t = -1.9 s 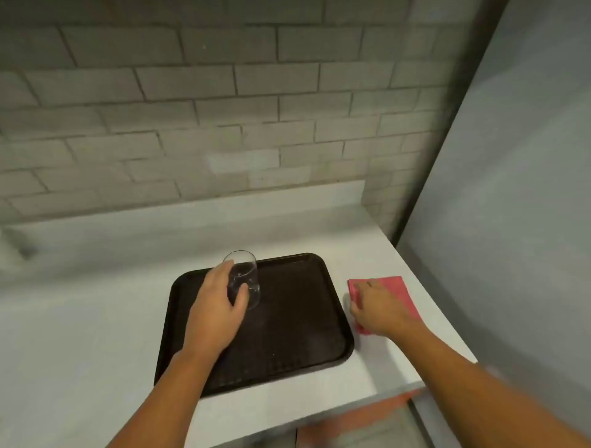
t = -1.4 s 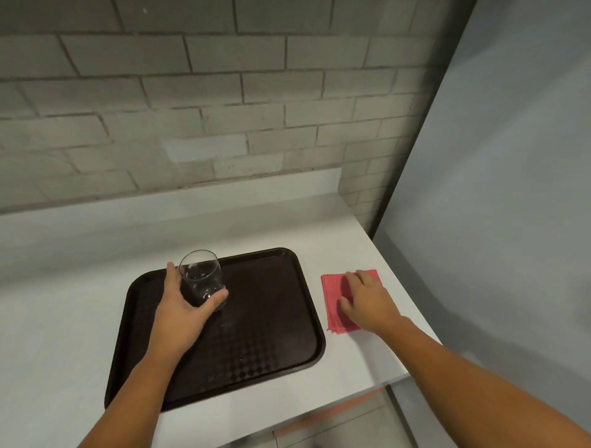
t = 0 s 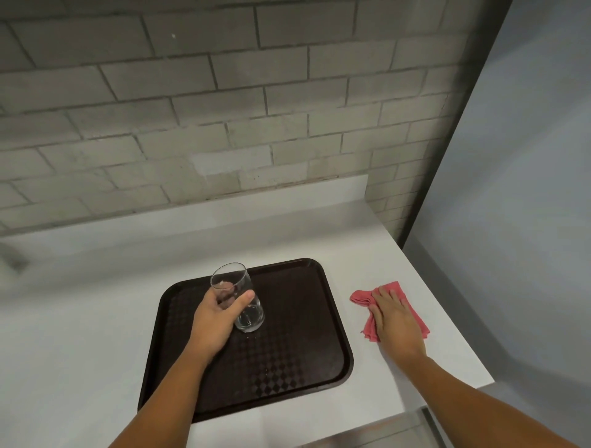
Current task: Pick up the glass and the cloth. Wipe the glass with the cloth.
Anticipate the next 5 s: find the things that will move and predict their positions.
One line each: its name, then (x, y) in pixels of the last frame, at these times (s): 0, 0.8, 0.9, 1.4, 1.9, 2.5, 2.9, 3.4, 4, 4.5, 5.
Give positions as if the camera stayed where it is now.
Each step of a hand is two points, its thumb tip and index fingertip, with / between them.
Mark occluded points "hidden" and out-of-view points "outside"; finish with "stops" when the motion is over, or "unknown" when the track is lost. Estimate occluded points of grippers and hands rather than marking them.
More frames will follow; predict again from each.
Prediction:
clear drinking glass: (238, 297) (269, 307) (268, 310) (259, 298) (251, 287) (256, 284) (253, 283) (252, 287) (252, 284) stops
pink cloth: (391, 311) (269, 294) (265, 294) (266, 290) (257, 283) (254, 282) (253, 278) (255, 280) (249, 291) (259, 275) (258, 281)
left hand: (251, 298)/(236, 288) (272, 287)/(281, 289) (268, 292)/(279, 295) (263, 269)/(274, 270) (252, 254)/(273, 255) (250, 256)/(268, 261) (244, 253)/(270, 259) (242, 253)/(275, 261) (237, 256)/(262, 261) (251, 245)/(266, 258) (247, 251)/(265, 256)
right hand: (375, 310)/(375, 290) (269, 295)/(258, 265) (261, 298)/(261, 264) (272, 280)/(275, 245) (262, 272)/(260, 237) (258, 273)/(251, 236) (261, 266)/(250, 234) (265, 265)/(253, 239) (252, 281)/(258, 240) (268, 261)/(263, 232) (268, 268)/(264, 232)

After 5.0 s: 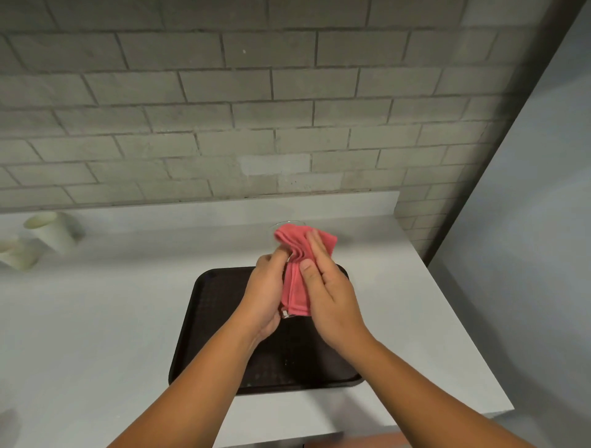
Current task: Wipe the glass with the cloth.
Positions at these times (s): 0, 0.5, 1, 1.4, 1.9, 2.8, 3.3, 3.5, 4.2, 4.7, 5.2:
pink cloth: (301, 267) (298, 267) (293, 276) (300, 262) (299, 256) (301, 256) (295, 263) (298, 261) (295, 269) (295, 261) (301, 253)
left hand: (290, 242)/(301, 251) (287, 246)/(306, 258) (284, 250)/(306, 260) (297, 244)/(312, 251) (289, 240)/(308, 245) (290, 241)/(309, 245) (281, 242)/(299, 254) (281, 239)/(304, 253) (278, 246)/(305, 253) (285, 240)/(308, 250) (291, 233)/(311, 244)
right hand: (308, 259)/(307, 227) (300, 265)/(299, 231) (305, 274)/(298, 241) (309, 253)/(305, 225) (299, 246)/(308, 215) (306, 249)/(313, 220) (300, 258)/(301, 225) (307, 253)/(298, 226) (299, 266)/(297, 232) (306, 253)/(304, 224) (311, 247)/(307, 220)

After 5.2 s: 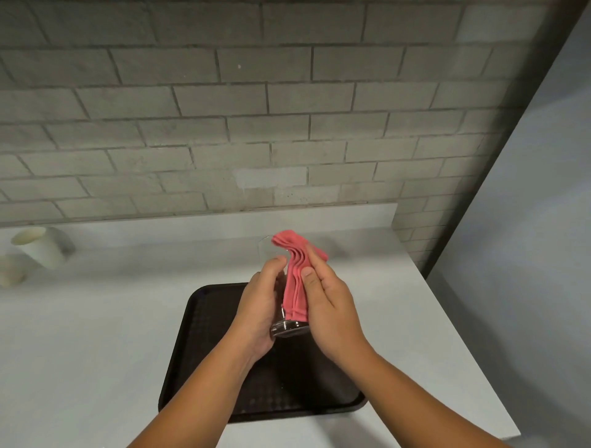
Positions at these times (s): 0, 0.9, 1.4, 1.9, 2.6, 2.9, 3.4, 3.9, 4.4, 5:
clear drinking glass: (283, 286) (287, 288) (287, 294) (284, 295) (279, 292) (279, 292) (277, 301) (280, 308) (279, 306) (278, 299)
pink cloth: (297, 274) (295, 274) (294, 284) (295, 283) (289, 283) (291, 280) (282, 298) (291, 291) (283, 303) (284, 299)
left hand: (286, 254)/(308, 264) (283, 255)/(306, 262) (279, 261)/(307, 271) (280, 263)/(307, 274) (275, 260)/(300, 271) (274, 262)/(299, 274) (263, 266)/(294, 279) (276, 275)/(302, 285) (269, 269)/(298, 280) (265, 265)/(296, 277)
right hand: (307, 268)/(304, 240) (305, 268)/(306, 235) (292, 284)/(302, 243) (299, 277)/(302, 244) (294, 275)/(294, 245) (299, 274)/(293, 245) (283, 298)/(283, 259) (302, 285)/(296, 251) (292, 297)/(287, 262) (292, 297)/(290, 258)

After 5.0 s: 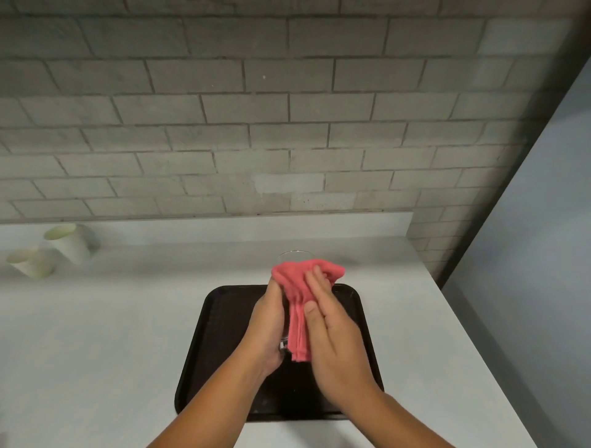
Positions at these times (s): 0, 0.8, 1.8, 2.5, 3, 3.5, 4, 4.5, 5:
clear drinking glass: (295, 300) (295, 300) (300, 305) (281, 300) (286, 295) (285, 291) (286, 290) (291, 285) (294, 292)
pink cloth: (303, 300) (303, 293) (308, 287) (298, 305) (299, 300) (300, 296) (313, 304) (317, 306) (304, 292)
left hand: (284, 266)/(314, 280) (288, 262)/(317, 276) (300, 272)/(324, 283) (279, 262)/(310, 270) (285, 269)/(316, 279) (283, 256)/(313, 274) (283, 259)/(308, 276) (294, 256)/(311, 275) (287, 261)/(304, 275)
right hand: (310, 298)/(310, 260) (316, 294)/(310, 259) (324, 287)/(313, 252) (318, 313)/(305, 279) (315, 301)/(300, 271) (312, 288)/(300, 258) (324, 291)/(299, 278) (330, 281)/(306, 274) (313, 283)/(308, 251)

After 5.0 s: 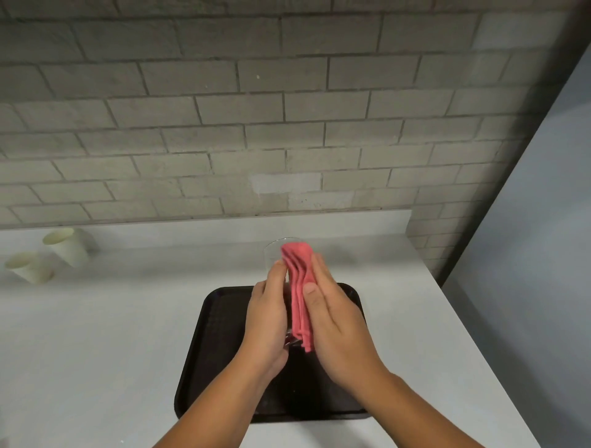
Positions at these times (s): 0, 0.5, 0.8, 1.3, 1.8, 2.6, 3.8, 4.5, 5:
clear drinking glass: (291, 292) (301, 297) (299, 295) (296, 294) (301, 303) (295, 299) (275, 284) (288, 307) (286, 304)
pink cloth: (300, 292) (307, 282) (310, 280) (313, 285) (318, 282) (302, 286) (294, 299) (297, 296) (294, 294)
left hand: (283, 261)/(301, 275) (290, 265)/(313, 273) (287, 260)/(313, 268) (295, 257)/(313, 268) (307, 267)/(320, 278) (294, 261)/(315, 272) (273, 252)/(300, 267) (280, 269)/(309, 281) (272, 267)/(303, 285)
right hand: (309, 283)/(304, 251) (309, 271)/(307, 236) (315, 271)/(311, 236) (323, 278)/(316, 248) (328, 273)/(311, 259) (303, 266)/(299, 263) (300, 281)/(289, 256) (302, 282)/(295, 255) (299, 282)/(295, 255)

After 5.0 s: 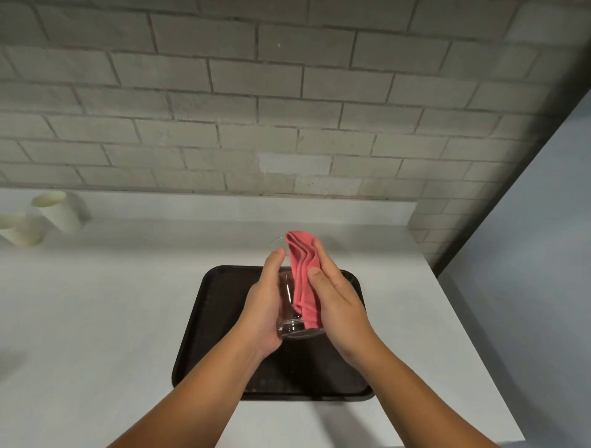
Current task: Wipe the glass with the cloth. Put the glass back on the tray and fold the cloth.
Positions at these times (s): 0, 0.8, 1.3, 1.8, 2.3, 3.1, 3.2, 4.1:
clear drinking glass: (295, 287) (289, 286) (293, 282) (294, 277) (288, 276) (283, 282) (282, 289) (283, 302)
pink cloth: (306, 278) (301, 283) (303, 279) (315, 280) (313, 304) (316, 352) (326, 361) (331, 387)
left hand: (284, 249)/(314, 269) (289, 247)/(310, 268) (294, 242)/(321, 263) (289, 243)/(319, 261) (290, 247)/(309, 261) (297, 275)/(278, 257) (298, 288)/(276, 268) (301, 321)/(275, 287)
right hand: (313, 266)/(309, 239) (308, 273)/(299, 241) (309, 275)/(304, 239) (317, 262)/(311, 235) (320, 277)/(294, 271) (327, 324)/(310, 329) (335, 335)/(318, 339) (340, 355)/(324, 360)

